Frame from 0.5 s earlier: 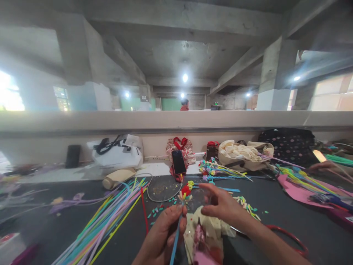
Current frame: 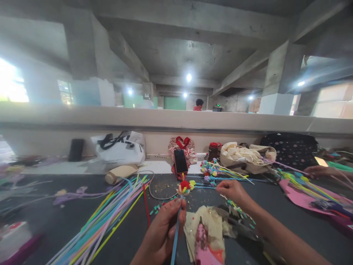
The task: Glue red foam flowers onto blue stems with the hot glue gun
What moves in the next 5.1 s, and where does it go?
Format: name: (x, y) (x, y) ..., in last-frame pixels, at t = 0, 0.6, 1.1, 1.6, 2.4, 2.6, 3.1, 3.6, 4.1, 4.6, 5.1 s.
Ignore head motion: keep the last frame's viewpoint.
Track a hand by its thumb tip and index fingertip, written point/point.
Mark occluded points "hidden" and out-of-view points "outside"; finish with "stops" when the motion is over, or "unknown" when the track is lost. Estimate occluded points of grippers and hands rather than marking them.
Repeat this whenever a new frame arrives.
blue stem with red foam flower: (178, 220) (175, 217) (169, 217) (173, 219) (177, 220) (177, 219) (178, 220) (177, 221) (181, 222) (185, 216) (184, 222)
left hand: (183, 201)/(186, 207) (179, 201)/(181, 203) (172, 197)/(173, 203) (175, 196)/(177, 198) (179, 197)/(182, 200) (179, 197)/(183, 201) (180, 197)/(183, 200) (179, 197)/(183, 201) (184, 200)/(185, 203) (187, 201)/(188, 207) (187, 202)/(191, 208)
right hand: (218, 190)/(219, 194) (248, 174)/(249, 176) (246, 171)/(249, 176) (253, 168)/(255, 174) (200, 182)/(197, 185) (200, 183)/(198, 187) (202, 183)/(197, 185) (197, 188)/(202, 192) (228, 179)/(229, 181) (231, 192)/(231, 190) (231, 188)/(228, 188)

